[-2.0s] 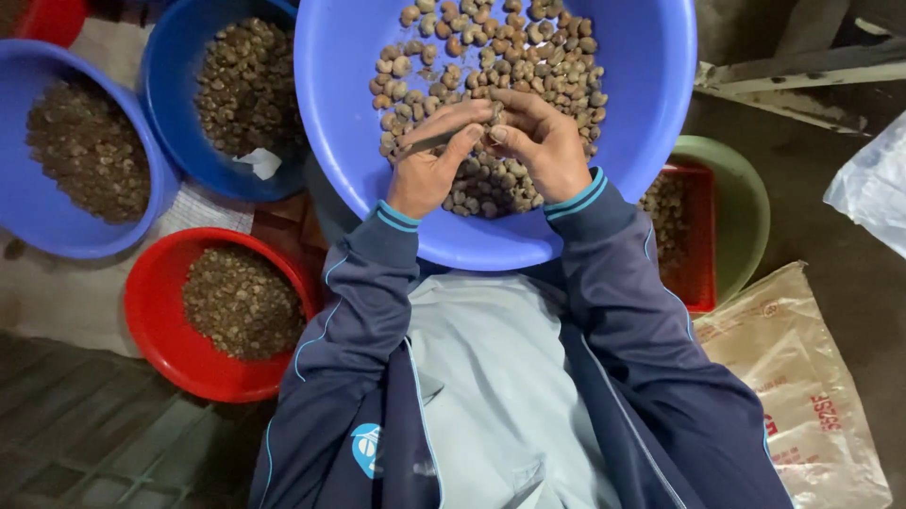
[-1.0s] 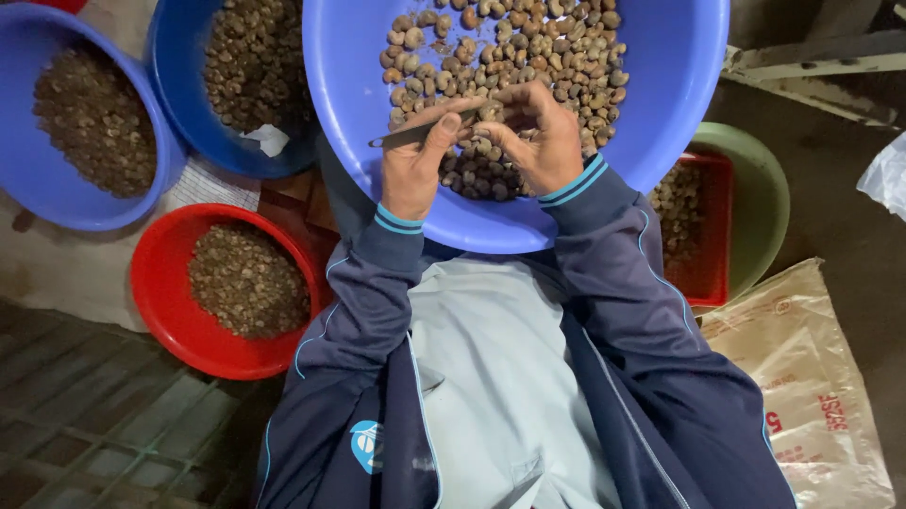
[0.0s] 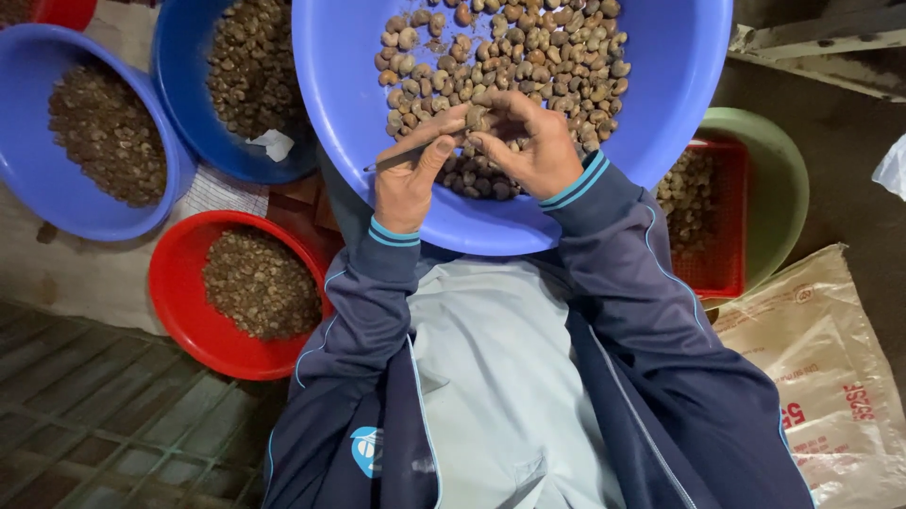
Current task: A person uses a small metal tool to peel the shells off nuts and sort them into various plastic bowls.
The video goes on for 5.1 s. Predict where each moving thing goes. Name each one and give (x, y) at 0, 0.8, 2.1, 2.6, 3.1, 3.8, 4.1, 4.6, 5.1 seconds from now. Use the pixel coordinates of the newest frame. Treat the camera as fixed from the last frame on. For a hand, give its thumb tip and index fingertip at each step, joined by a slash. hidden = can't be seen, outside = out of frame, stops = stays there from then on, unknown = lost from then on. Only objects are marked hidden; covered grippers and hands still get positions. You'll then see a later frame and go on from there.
small flat metal peeling knife: (411, 154) (412, 156) (408, 140) (409, 135) (410, 141) (413, 152) stops
right hand: (476, 142)/(479, 101) (489, 134)/(470, 107) (565, 126)/(559, 104) (519, 124)/(524, 115) (472, 142)/(466, 104) (490, 141)/(470, 103) (487, 141)/(471, 99) (478, 140)/(483, 100) (472, 141)/(475, 106)

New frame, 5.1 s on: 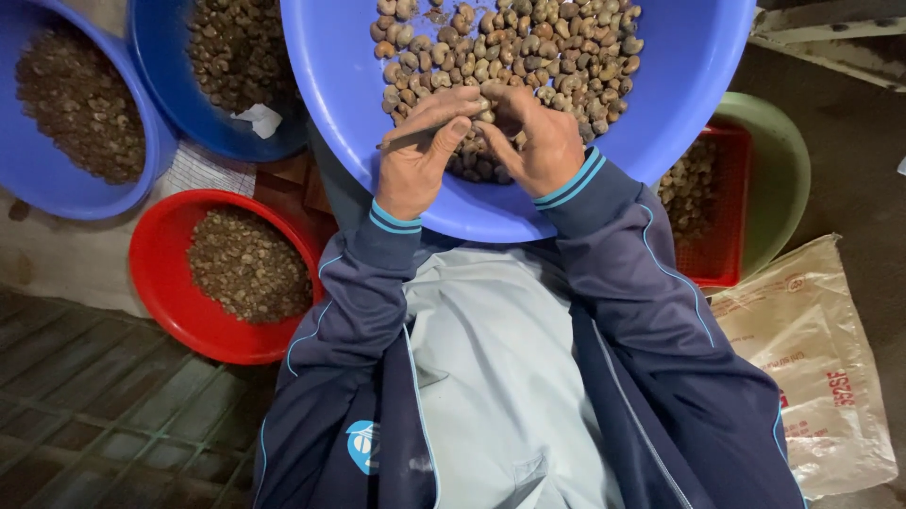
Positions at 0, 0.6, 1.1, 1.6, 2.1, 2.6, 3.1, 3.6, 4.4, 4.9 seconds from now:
small flat metal peeling knife: (422, 136) (415, 133) (426, 133) (428, 119) (397, 119) (385, 128) (396, 129) (425, 147) stops
cashew nut: (486, 110) (486, 113) (499, 111) (754, 186) hidden hidden hidden hidden hidden hidden
cashew nut: hidden hidden hidden hidden hidden hidden (475, 103) (494, 120) (490, 124) (490, 127)
left hand: (470, 127)/(479, 110) (461, 123)/(471, 103) (468, 125)/(481, 109) (471, 110)/(471, 92) (437, 107)/(439, 82) (420, 107)/(423, 86) (436, 113)/(443, 87) (473, 140)/(480, 120) (469, 141)/(486, 126) (463, 133)/(480, 119)
right hand: (483, 126)/(488, 87) (491, 127)/(492, 99) (500, 125)/(509, 89) (740, 181)/(759, 170) (692, 113)/(715, 80) (460, 110)/(461, 100) (475, 120)/(480, 96) (493, 137)/(494, 102) (486, 137)/(493, 101) (483, 139)/(493, 108)

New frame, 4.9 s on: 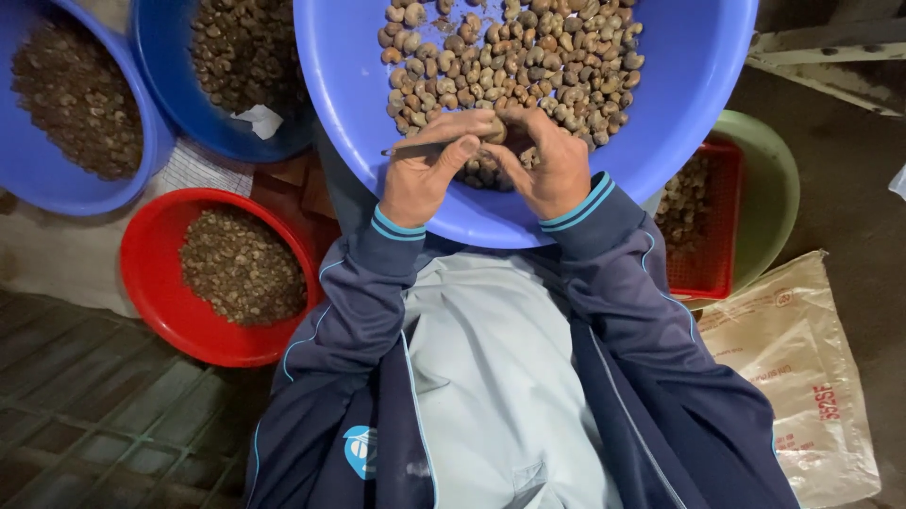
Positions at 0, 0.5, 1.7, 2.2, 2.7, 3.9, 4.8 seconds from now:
small flat metal peeling knife: (430, 148) (429, 147) (423, 147) (430, 153) (431, 153) (423, 147) (417, 135)
left hand: (470, 135)/(486, 122) (471, 138)/(490, 126) (458, 139)/(476, 122) (472, 140)/(490, 121) (481, 151)/(491, 130) (462, 141)/(470, 119) (450, 126)/(464, 107)
right hand: (487, 142)/(499, 112) (483, 140)/(505, 109) (485, 147)/(501, 112) (507, 136)/(488, 114) (513, 137)/(487, 127) (717, 157)/(724, 139) (498, 174)/(498, 157)

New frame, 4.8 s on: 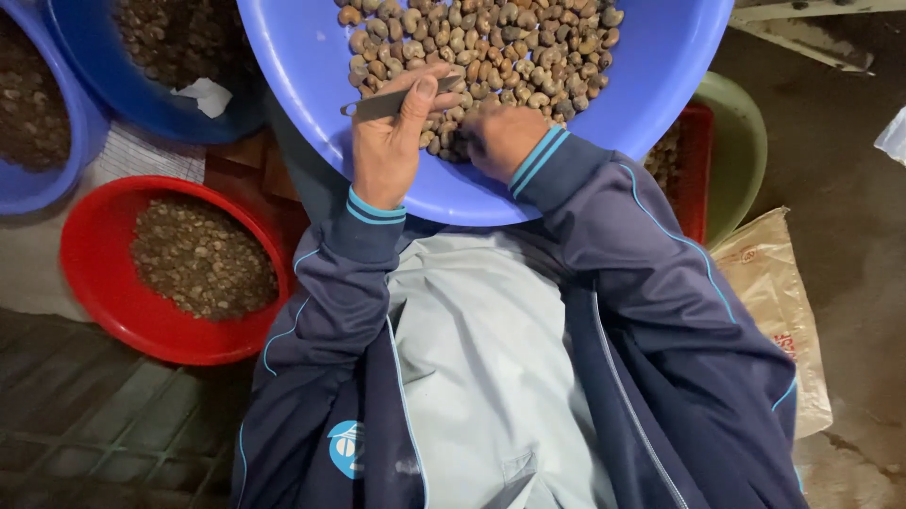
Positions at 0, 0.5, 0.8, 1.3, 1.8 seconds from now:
small flat metal peeling knife: (394, 102) (420, 112) (413, 107) (409, 110) (409, 119)
left hand: (431, 89)/(443, 69) (463, 101)/(475, 74) (457, 92)/(469, 65) (458, 99)/(470, 78) (462, 109)/(472, 84)
right hand: (479, 147)/(478, 129) (505, 84)/(501, 69) (499, 100)/(500, 80) (486, 112)/(491, 68) (512, 93)/(497, 66)

